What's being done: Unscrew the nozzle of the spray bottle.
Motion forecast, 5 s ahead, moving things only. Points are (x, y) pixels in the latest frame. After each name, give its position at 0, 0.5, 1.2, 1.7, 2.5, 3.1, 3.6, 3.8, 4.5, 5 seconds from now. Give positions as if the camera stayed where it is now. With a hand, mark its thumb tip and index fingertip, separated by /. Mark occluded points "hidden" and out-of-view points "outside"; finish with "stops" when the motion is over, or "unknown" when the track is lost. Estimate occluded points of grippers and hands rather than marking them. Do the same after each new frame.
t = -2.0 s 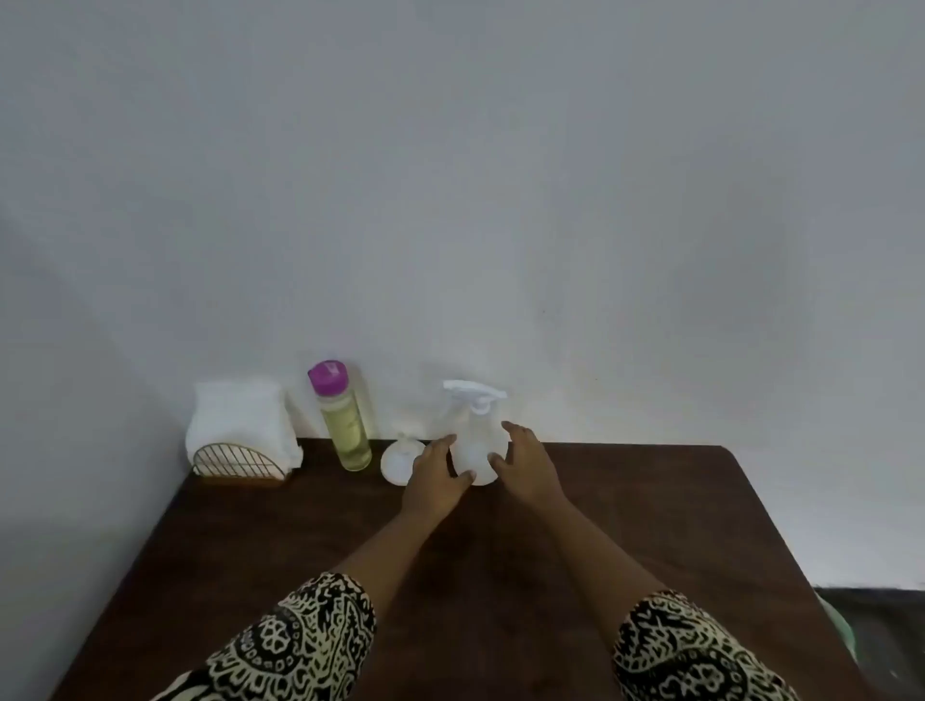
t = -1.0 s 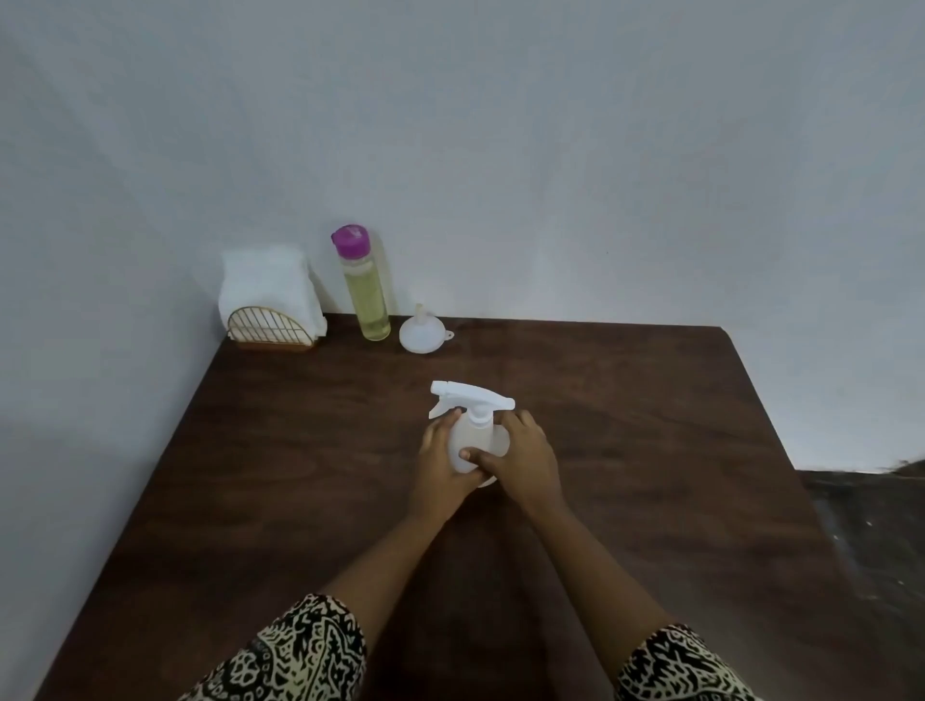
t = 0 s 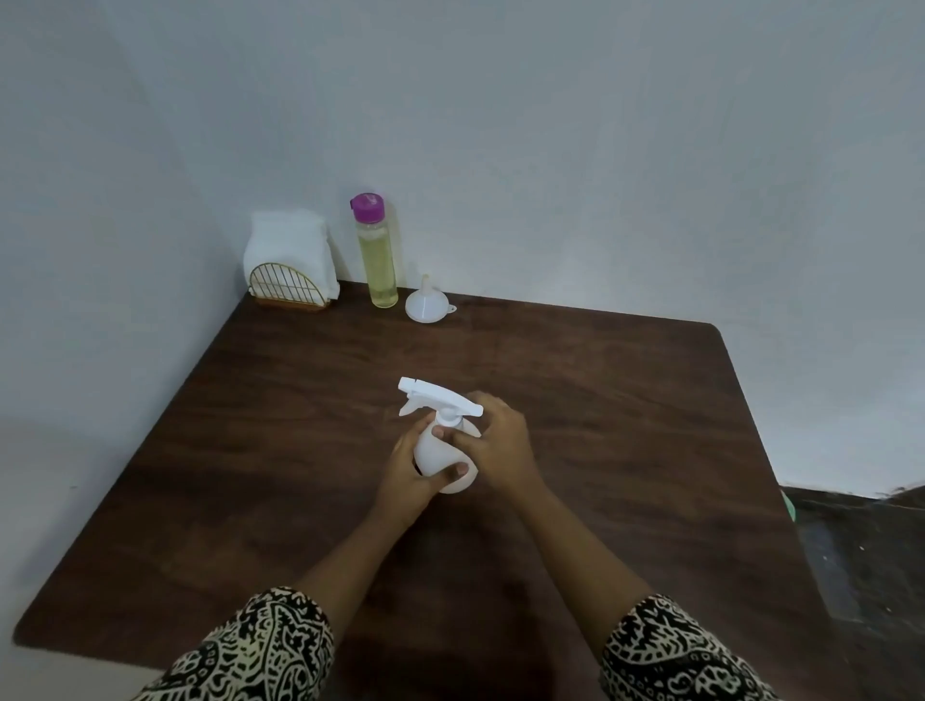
white spray bottle body: (444, 457) (444, 459) (444, 460) (443, 459) (446, 458) (451, 455) (451, 450) (452, 448) (464, 449) (464, 453)
white spray nozzle with tube: (441, 399) (440, 400) (442, 401) (444, 402) (442, 402) (443, 384) (449, 302) (458, 273) (491, 240) (555, 204)
left hand: (468, 467)/(442, 417) (468, 469)/(448, 420) (467, 470)/(446, 424) (468, 471)/(443, 422) (467, 471)/(441, 420) (467, 470)/(440, 418) (469, 470)/(440, 418) (471, 470)/(439, 418) (465, 425)/(455, 398) (480, 426)/(471, 407)
right hand: (437, 424)/(451, 415) (426, 439)/(455, 408) (430, 431)/(457, 413) (429, 428)/(460, 415) (447, 435)/(448, 404) (438, 421)/(452, 395) (446, 340)/(453, 315) (460, 308)/(462, 290) (488, 283)/(494, 264) (543, 247)/(556, 232)

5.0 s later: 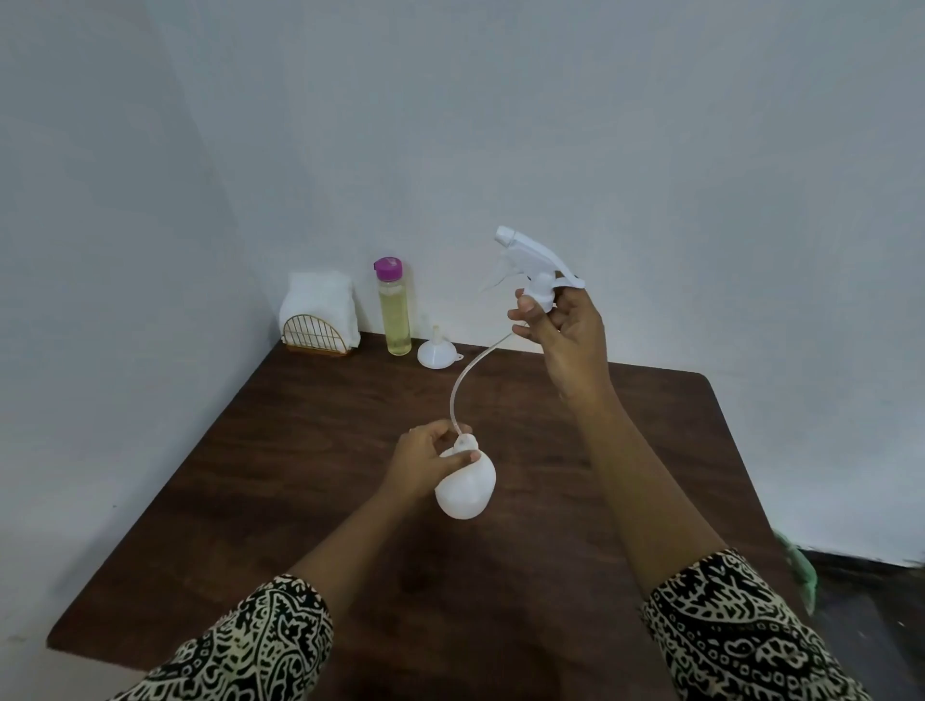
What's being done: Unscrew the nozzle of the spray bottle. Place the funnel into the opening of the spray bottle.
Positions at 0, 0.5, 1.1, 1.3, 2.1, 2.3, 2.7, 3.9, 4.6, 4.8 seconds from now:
white spray nozzle with tube: (532, 262) (532, 241) (595, 350) (604, 422) (596, 452) (595, 453) (588, 453) stops
white funnel: (438, 351) (438, 351) (438, 351) (438, 351) (438, 351) (438, 351) (438, 351) (433, 350) (429, 379) (439, 395)
left hand: (478, 452)/(471, 435) (453, 394)/(462, 396) (532, 471)/(535, 478) (584, 550)/(580, 556) (606, 567)/(611, 587) (602, 567)/(606, 585) (555, 535)/(550, 581) (414, 455)/(395, 439) (402, 400)/(412, 395) (407, 403)/(415, 399)
right hand: (522, 293)/(531, 281) (518, 266)/(526, 258) (585, 358)/(585, 369) (599, 433)/(599, 441) (589, 463)/(603, 474) (592, 464)/(604, 474) (607, 447)/(636, 461) (440, 331)/(442, 328) (464, 394)/(467, 386) (463, 422)/(455, 412)

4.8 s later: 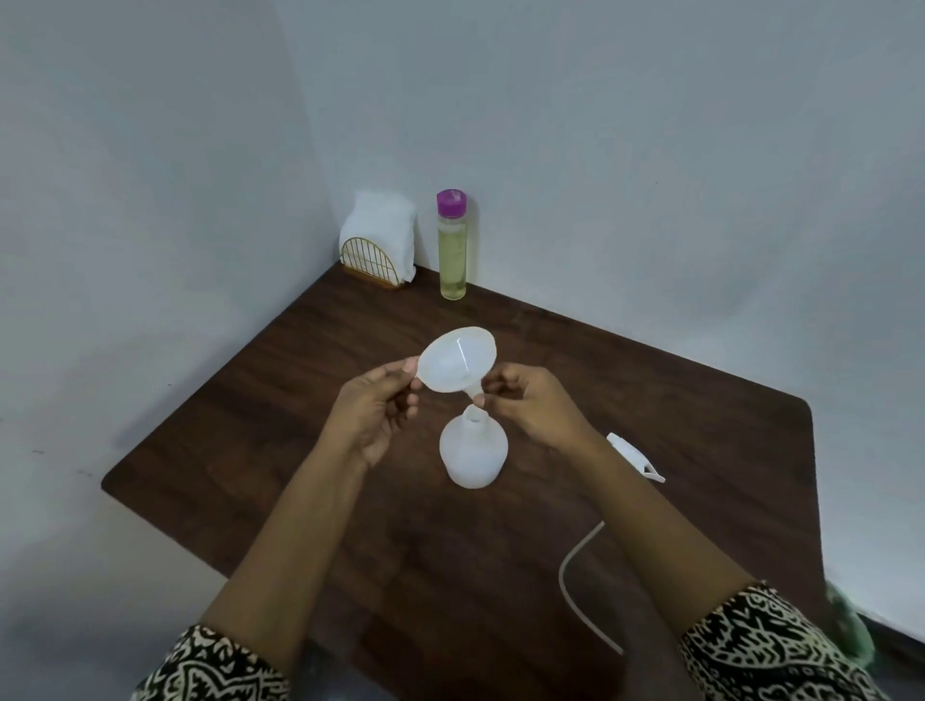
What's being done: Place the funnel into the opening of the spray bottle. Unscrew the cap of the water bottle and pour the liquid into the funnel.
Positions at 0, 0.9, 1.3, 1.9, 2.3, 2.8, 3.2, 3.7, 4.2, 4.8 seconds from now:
white funnel: (458, 361) (475, 391) (476, 394) (466, 392) stops
clear bottle of yellow liquid: (452, 257) (452, 257) (452, 257) (452, 257) (452, 257) (451, 257) (470, 256) (537, 227) (488, 463) (522, 379)
purple bottle cap: (452, 202) (452, 202) (452, 202) (452, 202) (452, 202) (450, 206) (483, 191) (586, 42) (499, 299) (529, 166)
left hand: (416, 364)/(427, 361) (429, 378)/(444, 372) (429, 380)/(445, 375) (415, 406)/(402, 397) (420, 407)/(401, 376) (420, 407)/(400, 375) (421, 409)/(402, 378) (371, 324)/(372, 307) (588, 288)/(609, 187) (613, 184)/(633, 96)
right hand: (475, 398)/(472, 384) (510, 373)/(501, 368) (509, 379)/(501, 374) (504, 318)/(504, 317) (447, 265)/(472, 240) (433, 241)/(459, 230) (458, 235)/(479, 213) (525, 189)/(539, 124) (468, 431)/(443, 362) (458, 336)/(480, 284)

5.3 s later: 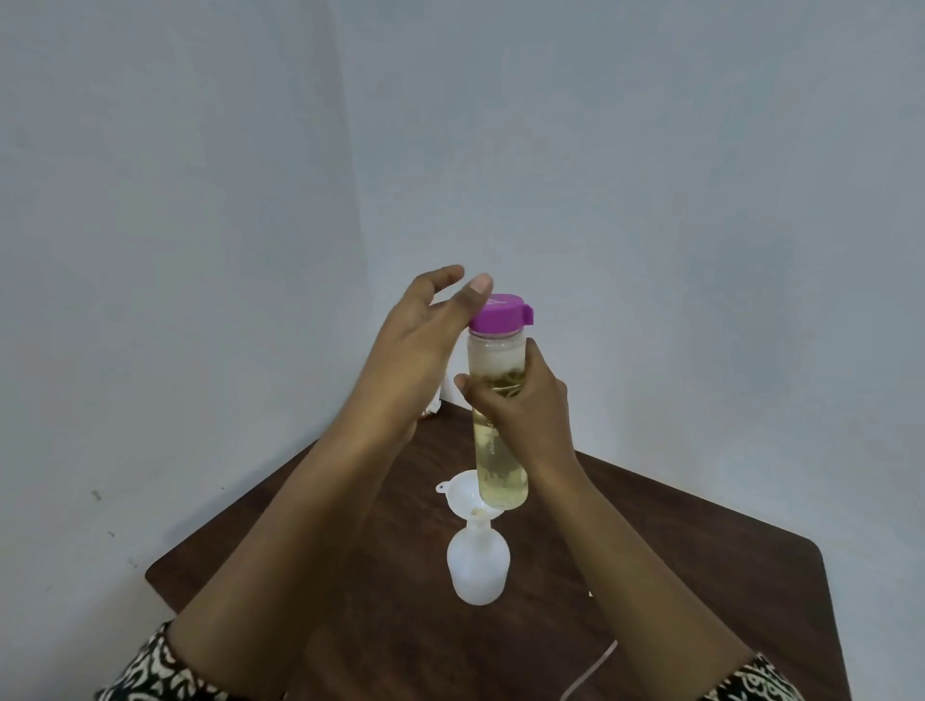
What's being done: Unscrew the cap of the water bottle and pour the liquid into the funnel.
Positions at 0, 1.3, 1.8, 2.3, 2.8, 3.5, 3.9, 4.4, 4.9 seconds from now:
clear bottle of yellow liquid: (499, 419) (506, 427) (511, 427) (503, 414) (502, 391) (506, 383) (490, 383) (532, 391) (549, 464)
purple bottle cap: (499, 314) (498, 320) (500, 323) (496, 310) (457, 277) (390, 513) (392, 534) stops
left hand: (494, 273)/(474, 264) (522, 339)/(525, 295) (501, 335)/(528, 293) (520, 309)/(518, 309) (470, 239)/(478, 270) (409, 533)/(392, 502) (407, 557)/(383, 507) (500, 561)/(474, 515) (480, 562)/(463, 523)
right hand: (457, 375)/(492, 361) (466, 388)/(489, 365) (470, 391)/(495, 367) (461, 378)/(486, 360) (464, 363)/(491, 348) (472, 369)/(497, 353) (459, 372)/(482, 358) (499, 375)/(527, 362) (515, 449)/(541, 435)

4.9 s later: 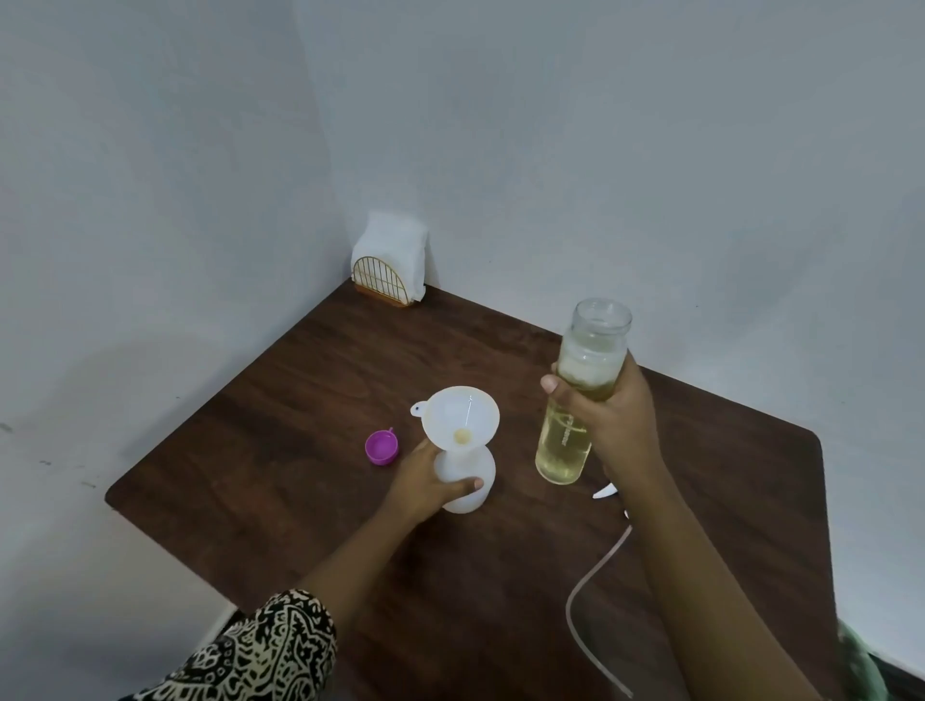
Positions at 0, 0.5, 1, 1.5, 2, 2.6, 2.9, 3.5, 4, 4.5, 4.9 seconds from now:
clear bottle of yellow liquid: (581, 393) (561, 453) (551, 463) (551, 463) (546, 462) (546, 462) (545, 461) (543, 455) stops
left hand: (484, 480)/(462, 436) (388, 413)/(397, 410) (424, 409)/(426, 408) (430, 420)/(430, 411) stops
right hand: (542, 380)/(568, 353) (520, 447)/(546, 410) (509, 461)/(535, 425) (519, 479)/(546, 444) (523, 490)/(541, 448) (528, 490)/(542, 446) (528, 489)/(541, 443) (530, 485)/(543, 447) (530, 485)/(542, 442) (528, 484)/(544, 445) (530, 484)/(541, 438)

